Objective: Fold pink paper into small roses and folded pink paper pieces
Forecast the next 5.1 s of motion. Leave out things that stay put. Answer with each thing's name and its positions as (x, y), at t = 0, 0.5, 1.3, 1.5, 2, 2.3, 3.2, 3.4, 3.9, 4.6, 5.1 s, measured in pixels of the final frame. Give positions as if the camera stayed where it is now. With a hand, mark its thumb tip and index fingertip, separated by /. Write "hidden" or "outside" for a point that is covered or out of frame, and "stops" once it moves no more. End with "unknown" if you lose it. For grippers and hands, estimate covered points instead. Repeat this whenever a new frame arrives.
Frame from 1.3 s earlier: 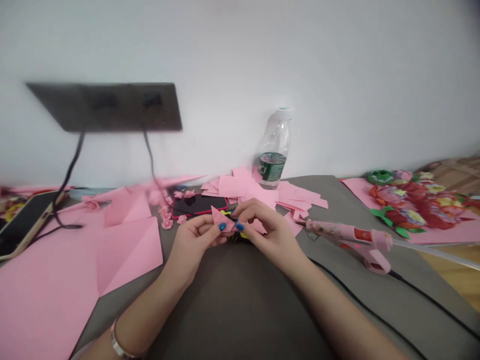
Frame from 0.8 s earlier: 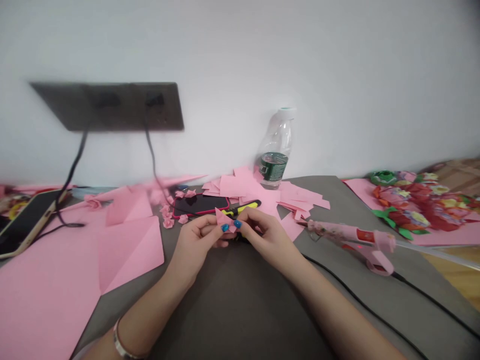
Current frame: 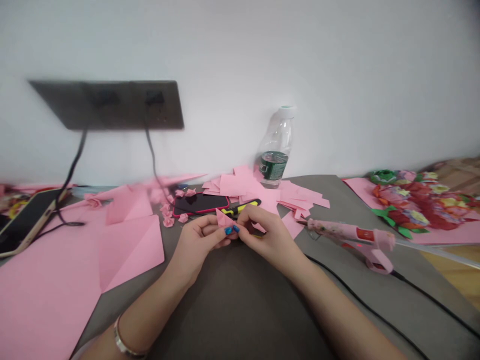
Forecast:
left hand: (235, 226)/(231, 223) (234, 226)/(231, 222) (230, 221)/(228, 217) (230, 220)/(228, 216) (234, 225)/(232, 220) (235, 224)/(230, 226) (238, 229)/(234, 231) (239, 229)/(238, 234) (233, 222)/(235, 228) (236, 225)/(234, 226) (238, 226)/(231, 232)
right hand: (238, 225)/(244, 233) (239, 225)/(241, 233) (233, 222)/(234, 226) (234, 222)/(233, 226) (240, 219)/(239, 225) (241, 222)/(240, 227) (238, 225)/(238, 229) (239, 226)/(239, 229) (236, 224)/(230, 234) (237, 222)/(238, 221) (232, 222)/(236, 227)

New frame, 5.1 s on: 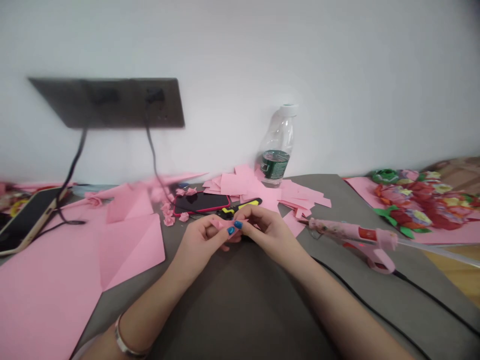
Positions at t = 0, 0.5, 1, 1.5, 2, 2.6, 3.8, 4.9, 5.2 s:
small folded pink paper piece: (225, 226) (223, 228) (224, 214) (226, 223) (229, 227) (226, 226) (226, 226) (227, 230) (224, 233)
left hand: (239, 226)/(231, 231) (236, 226)/(227, 231) (220, 206)/(231, 221) (228, 218)/(226, 213) (235, 225)/(235, 218) (234, 226)/(233, 220) (235, 225)/(234, 224) (241, 233)/(232, 228) (239, 236)/(224, 231)
right hand: (233, 221)/(237, 226) (235, 220)/(236, 223) (246, 217)/(245, 216) (235, 227)/(231, 232) (239, 221)/(241, 226) (236, 221)/(241, 224) (232, 224)/(240, 226) (234, 221)/(240, 228) (230, 227)/(239, 231)

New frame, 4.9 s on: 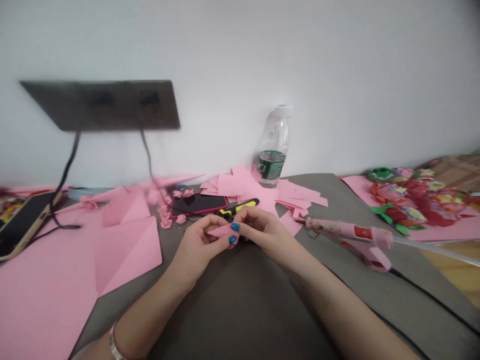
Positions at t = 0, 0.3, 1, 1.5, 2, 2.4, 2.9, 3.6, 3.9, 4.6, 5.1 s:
small folded pink paper piece: (224, 232) (221, 235) (224, 231) (225, 220) (231, 230) (229, 229) (229, 229) (225, 222) (223, 228) (227, 230) (230, 233)
left hand: (238, 235)/(229, 230) (236, 238)/(221, 233) (239, 236)/(227, 225) (228, 221)/(225, 219) (233, 228)/(229, 222) (230, 225)/(228, 217) (232, 224)/(225, 220) (228, 222)/(223, 217) (228, 222)/(226, 225) (232, 224)/(226, 228) (234, 226)/(228, 233)
right hand: (230, 222)/(237, 230) (227, 228)/(236, 233) (231, 222)/(241, 229) (231, 225)/(239, 230) (239, 222)/(232, 229) (242, 225)/(233, 233) (238, 227)/(233, 234) (223, 227)/(233, 234) (222, 230)/(231, 234) (232, 222)/(235, 229) (230, 221)/(235, 230)

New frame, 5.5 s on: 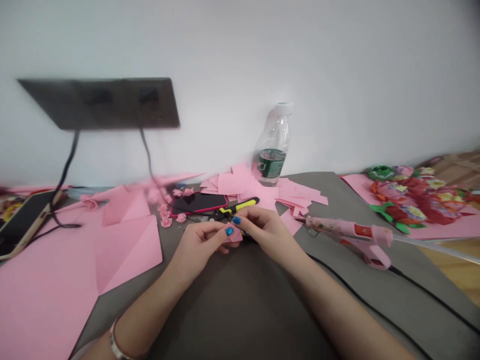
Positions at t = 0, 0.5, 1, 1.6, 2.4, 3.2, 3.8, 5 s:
small folded pink paper piece: (233, 233) (230, 231) (229, 229) (229, 227) (229, 222) (227, 221) (231, 220) (218, 216)
left hand: (236, 227)/(239, 233) (233, 222)/(236, 227) (231, 221)/(234, 223) (233, 225)/(237, 221) (229, 221)/(233, 212) (231, 222)/(233, 211) (229, 225)/(233, 217) (218, 213)/(217, 210)
right hand: (231, 217)/(237, 230) (232, 220)/(232, 222) (240, 220)/(228, 221) (231, 231)/(234, 225) (240, 225)/(237, 221) (242, 222)/(240, 228) (239, 217)/(239, 221) (235, 226)/(215, 220)

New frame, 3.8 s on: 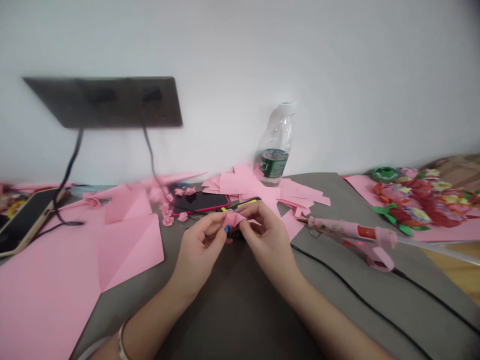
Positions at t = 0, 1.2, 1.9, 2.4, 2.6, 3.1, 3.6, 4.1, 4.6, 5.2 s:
small folded pink paper piece: (233, 220) (220, 215) (224, 222) (225, 228) (224, 231) (227, 222) (229, 222) (228, 221) (229, 221) (225, 224)
left hand: (231, 224)/(235, 216) (220, 213)/(219, 209) (230, 219)/(227, 219) (228, 221)/(228, 223) (227, 219)/(229, 226) (231, 223)/(226, 218) (227, 219)/(227, 217) (226, 223)/(227, 217) (221, 221)/(229, 214) (218, 226)/(223, 215)
right hand: (240, 217)/(241, 221) (237, 225)/(216, 219) (236, 220)/(235, 223) (235, 221)/(236, 229) (231, 223)/(232, 228) (234, 224)/(237, 228) (231, 222)/(235, 237) (233, 226)/(242, 239) (232, 223)/(241, 237) (232, 229)/(240, 240)

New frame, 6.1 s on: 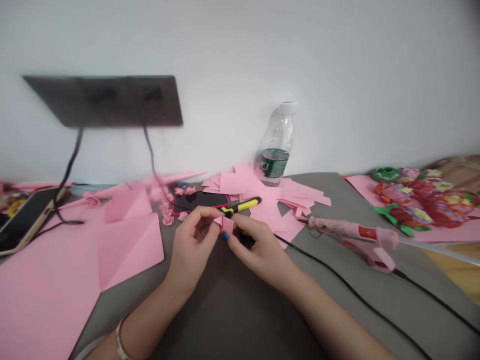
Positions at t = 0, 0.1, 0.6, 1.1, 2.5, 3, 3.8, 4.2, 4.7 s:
left hand: (217, 221)/(222, 217) (218, 222)/(221, 222) (217, 223)/(222, 222) (224, 217)/(223, 221) (233, 221)/(220, 222) (231, 223)/(219, 224) (237, 223)/(233, 230) (239, 227)/(228, 237) (234, 221)/(229, 233)
right hand: (228, 233)/(239, 244) (226, 231)/(232, 245) (224, 231)/(230, 246) (234, 219)/(233, 234) (237, 219)/(241, 237) (233, 220)/(237, 236) (235, 218)/(242, 237) (235, 219)/(244, 237) (237, 219)/(233, 216)

